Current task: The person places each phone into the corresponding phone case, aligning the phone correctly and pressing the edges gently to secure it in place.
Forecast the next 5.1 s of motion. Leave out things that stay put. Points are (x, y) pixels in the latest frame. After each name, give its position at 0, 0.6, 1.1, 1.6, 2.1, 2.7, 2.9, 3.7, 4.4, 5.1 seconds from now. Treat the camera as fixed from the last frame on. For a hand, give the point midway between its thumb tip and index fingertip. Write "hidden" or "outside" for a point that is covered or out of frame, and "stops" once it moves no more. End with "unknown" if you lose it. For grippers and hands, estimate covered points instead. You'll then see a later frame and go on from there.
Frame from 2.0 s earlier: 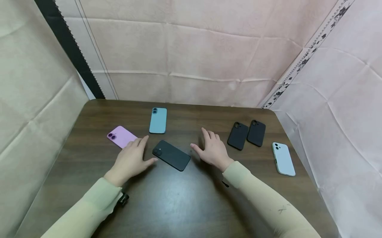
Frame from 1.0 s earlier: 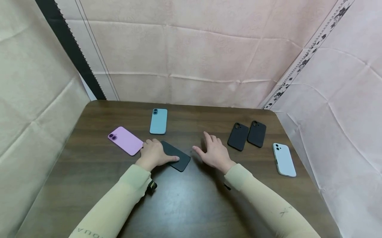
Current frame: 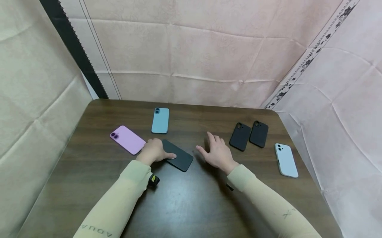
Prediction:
black smartphone: (175, 155) (176, 151) (177, 150) (177, 149) (178, 148) (178, 148) (181, 144) stops
left hand: (165, 150) (167, 143) (169, 136) (172, 133) (173, 133) (171, 131) (172, 135) (172, 138) (175, 140) (178, 142)
right hand: (201, 140) (201, 139) (193, 142) (187, 146) (185, 151) (185, 152) (187, 150) stops

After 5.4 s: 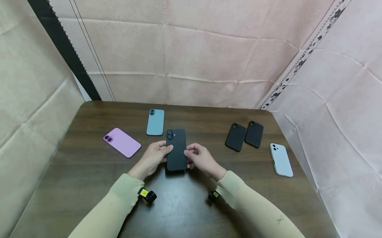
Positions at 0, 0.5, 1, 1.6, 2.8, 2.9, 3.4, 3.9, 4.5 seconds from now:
right hand: (183, 151) (185, 144) (186, 143) (198, 139) (233, 131) (232, 132) (230, 133) (234, 127) (228, 136)

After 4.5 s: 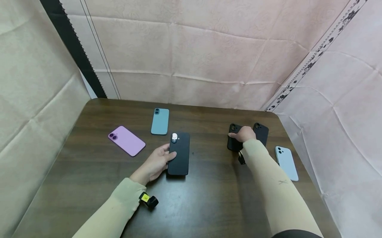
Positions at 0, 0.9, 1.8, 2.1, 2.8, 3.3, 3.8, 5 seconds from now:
black phone case: (236, 138) (236, 135) (234, 134) (230, 134) (215, 141) (206, 142) (202, 141) (193, 146)
left hand: (175, 148) (175, 149) (175, 148) (174, 147) (174, 144) (170, 141) stops
right hand: (233, 137) (238, 129) (237, 129) (233, 129) (220, 136) (210, 138) (206, 137) (197, 142)

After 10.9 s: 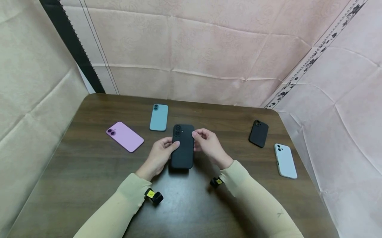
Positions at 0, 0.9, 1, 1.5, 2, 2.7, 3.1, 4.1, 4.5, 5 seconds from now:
black smartphone: (183, 146) (181, 145) (181, 145) (181, 145) (179, 141) (180, 141) (179, 141) (178, 139) (178, 139) (174, 136)
black phone case: (183, 146) (181, 145) (181, 145) (181, 145) (179, 141) (180, 141) (179, 141) (178, 139) (178, 139) (174, 136)
left hand: (178, 141) (177, 140) (176, 139) (176, 139) (174, 135) (174, 136) (174, 135) (172, 134) (171, 134) (167, 131)
right hand: (191, 134) (188, 135) (187, 136) (187, 136) (185, 142) (186, 143) (185, 143) (184, 149) (183, 149) (181, 154)

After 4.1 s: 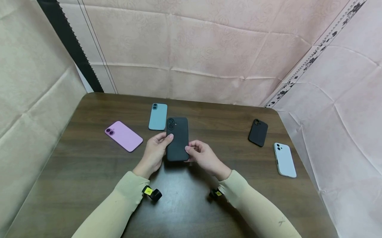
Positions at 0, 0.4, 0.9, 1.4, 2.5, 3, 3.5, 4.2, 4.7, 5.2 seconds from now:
right hand: (184, 149) (183, 149) (180, 154) (181, 155) (181, 152) (181, 154) (180, 153) (182, 150) (185, 140) (186, 139)

